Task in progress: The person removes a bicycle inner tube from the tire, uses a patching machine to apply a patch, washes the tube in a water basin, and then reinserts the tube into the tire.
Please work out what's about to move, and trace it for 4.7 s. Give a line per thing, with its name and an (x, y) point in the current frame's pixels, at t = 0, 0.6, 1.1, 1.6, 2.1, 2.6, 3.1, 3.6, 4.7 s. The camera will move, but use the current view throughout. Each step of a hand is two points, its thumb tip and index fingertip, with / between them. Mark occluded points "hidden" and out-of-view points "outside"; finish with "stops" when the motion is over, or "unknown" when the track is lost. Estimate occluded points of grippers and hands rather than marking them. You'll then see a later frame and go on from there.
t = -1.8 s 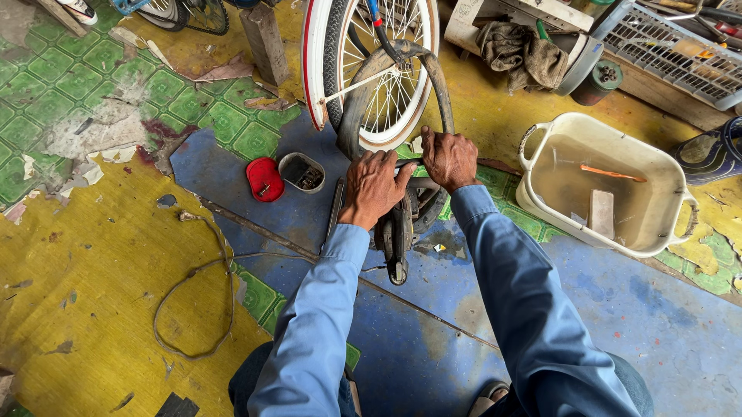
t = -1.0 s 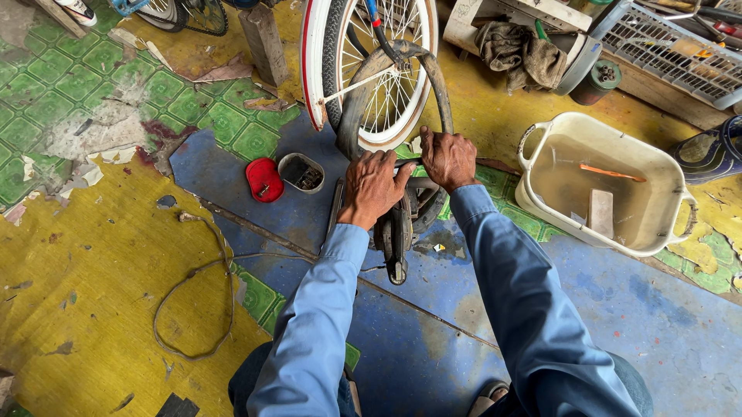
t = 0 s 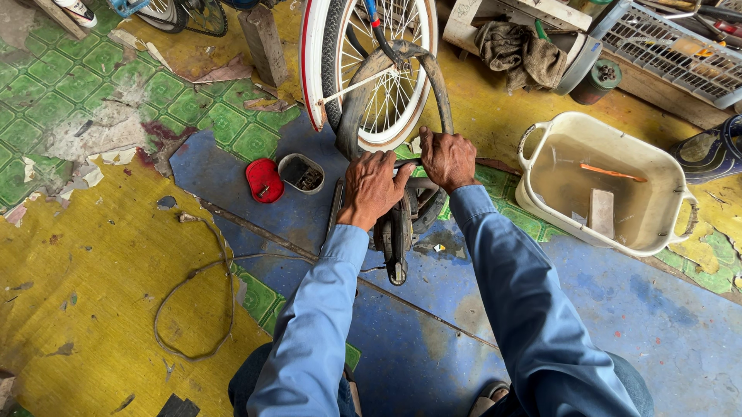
metal T-handle of screw press: (408, 162) (412, 163) (445, 136) (440, 150) (436, 142) (441, 139) (437, 131) (438, 137) (437, 137)
left hand: (413, 166)/(390, 163) (419, 164)/(396, 160) (441, 138)/(432, 129) (424, 163)/(426, 156) (431, 132)/(420, 149) (432, 128)/(420, 148) (435, 121)/(420, 145) (432, 123)/(421, 144) (436, 123)/(425, 139)
right hand: (423, 127)/(428, 149) (427, 128)/(433, 150) (450, 134)/(466, 142) (445, 135)/(443, 141) (442, 132)/(445, 142) (442, 133)/(445, 141) (439, 123)/(449, 132) (438, 131)/(445, 139) (440, 135)/(448, 145)

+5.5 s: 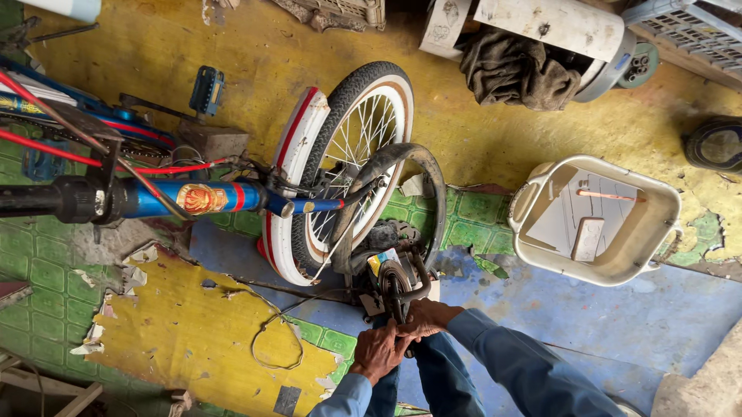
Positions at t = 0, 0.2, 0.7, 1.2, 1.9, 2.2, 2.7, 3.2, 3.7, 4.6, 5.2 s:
metal T-handle of screw press: (400, 324) (398, 319) (391, 327) (395, 319) (399, 344) (392, 338) (391, 320) (386, 325) (390, 334) (386, 343) (397, 362)
left hand: (412, 334)/(395, 332) (411, 326)/(395, 321) (376, 334)/(371, 328) (393, 296)/(386, 301) (435, 353)/(439, 362) (378, 356)/(376, 360) (404, 310)/(402, 289) (391, 316)/(392, 296) (389, 322)/(389, 306) (386, 333)/(385, 317) (403, 363)/(392, 350)
right hand: (396, 334)/(421, 338) (399, 334)/(417, 330) (396, 310)/(405, 296) (395, 331)/(398, 312) (378, 336)/(379, 316) (387, 382)/(380, 366) (387, 354)/(400, 326) (393, 355)/(402, 323) (396, 358)/(402, 332) (398, 356)/(401, 332) (395, 354)/(409, 327)

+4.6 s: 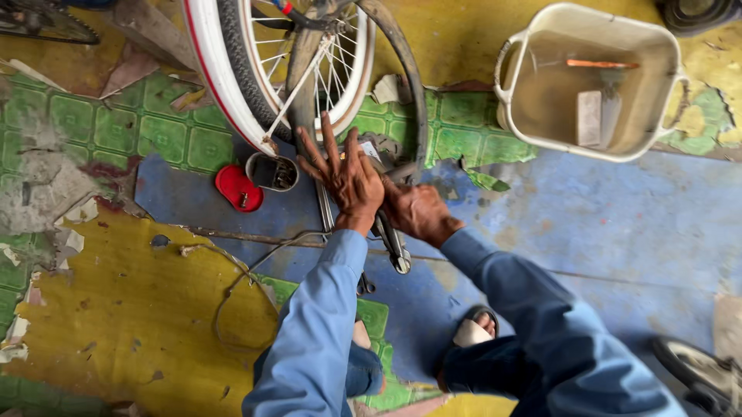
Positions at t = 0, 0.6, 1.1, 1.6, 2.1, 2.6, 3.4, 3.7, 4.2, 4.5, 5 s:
metal T-handle of screw press: (362, 174) (380, 197) (377, 192) (366, 197) (377, 192) (384, 194) (376, 188) (378, 182) (380, 199) (388, 186) (385, 183)
old dark electric iron: (392, 241) (392, 241) (392, 198) (389, 192) (388, 193) (390, 196) (387, 198) (388, 203) (391, 210) (392, 215) (374, 249)
left hand: (359, 153)/(355, 131) (386, 193)/(371, 180) (386, 185)/(374, 180) (379, 197)/(372, 176) (365, 201)/(367, 179) (381, 202)/(376, 179) (378, 198)/(367, 181) (384, 187)/(368, 167) (373, 210)/(383, 168) (395, 191)/(375, 190) (385, 189)/(369, 192)
right hand: (382, 207)/(382, 173) (382, 239)/(398, 205) (385, 229)/(394, 205) (386, 229)/(391, 198) (385, 228)/(392, 200) (383, 228)/(390, 197) (388, 231)/(397, 207) (392, 236)/(401, 212) (393, 245)/(404, 221) (397, 249)/(407, 223) (380, 278)/(384, 255)

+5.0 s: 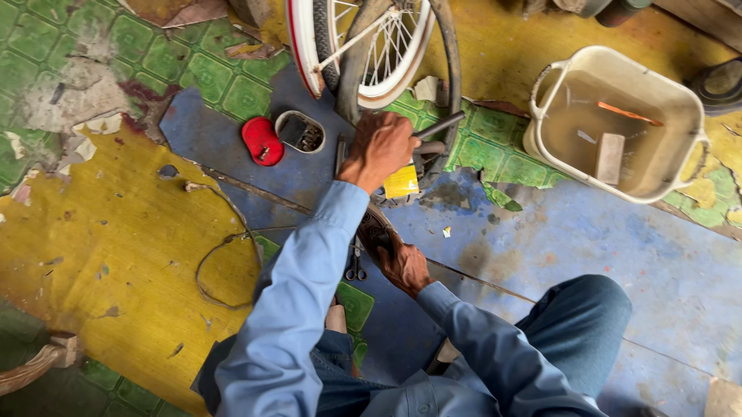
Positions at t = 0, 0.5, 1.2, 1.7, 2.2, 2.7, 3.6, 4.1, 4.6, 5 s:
old dark electric iron: (377, 234) (372, 213) (398, 198) (398, 197) (397, 198) (390, 195) (399, 197) stops
yellow and white printed card: (401, 181) (401, 181) (401, 181) (401, 181) (401, 181) (401, 181) (401, 181) (402, 184) (405, 190) (421, 188)
right hand: (382, 248)/(390, 227) (361, 215)/(374, 195) (391, 201)/(396, 190) (410, 181)/(421, 177) (405, 186)/(412, 185) (410, 183)/(413, 186) (395, 203)/(434, 177) (385, 197)/(415, 177) (401, 215)/(421, 174) (437, 219)/(443, 174)

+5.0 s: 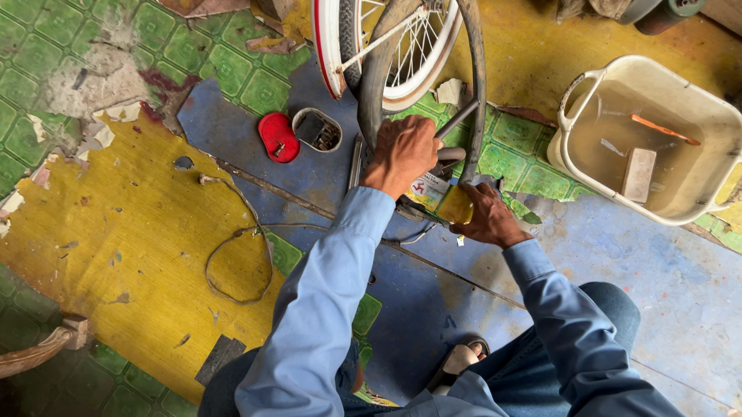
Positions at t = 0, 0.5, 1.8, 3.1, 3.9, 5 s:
yellow and white printed card: (439, 198) (428, 193) (428, 188) (430, 193) (464, 198) (440, 178)
left hand: (439, 142)/(426, 140) (394, 137)/(387, 149) (423, 207)/(413, 202) (390, 189)/(393, 190) (387, 186)/(389, 190) (406, 196)/(402, 197)
right hand: (454, 230)/(463, 184) (454, 214)/(461, 208) (446, 201)/(455, 201) (446, 222)/(461, 206) (479, 237)/(497, 203) (436, 223)/(439, 201)

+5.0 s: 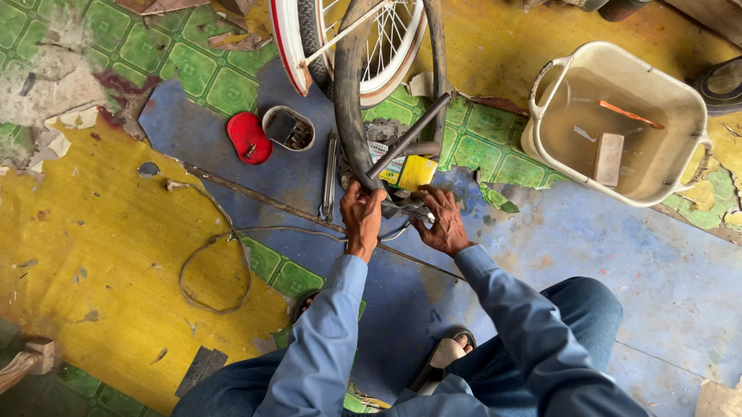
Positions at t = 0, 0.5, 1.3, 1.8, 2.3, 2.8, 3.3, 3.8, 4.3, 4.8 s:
black rubber inner tube: (439, 70) (463, 78) (456, 91) (500, 81) (517, 74) (552, 11) (569, 27) (576, 48) (568, 37) (570, 27)
yellow and white printed card: (403, 169) (403, 169) (403, 169) (405, 202) (400, 229) (332, 175) (367, 184) (364, 190) stops
cream plastic basin: (618, 124) (618, 124) (618, 124) (618, 124) (618, 124) (618, 124) (618, 124) (618, 124) (617, 123) (589, 116)
left hand: (381, 192)/(377, 194) (383, 186)/(377, 185) (383, 112)/(375, 130) (385, 208)/(362, 202) (370, 211)/(367, 219) (317, 174)/(317, 178) (436, 209)/(424, 202) (471, 170)/(466, 143) (456, 151)/(457, 130) (472, 145)/(474, 128)
right hand: (413, 218)/(415, 195) (432, 217)/(433, 207) (493, 127)/(504, 111) (597, 91)/(609, 79) (621, 58)/(631, 48) outside (554, 127)/(548, 116) (544, 168)/(555, 150) (546, 158)/(545, 152) (518, 147)/(516, 136)

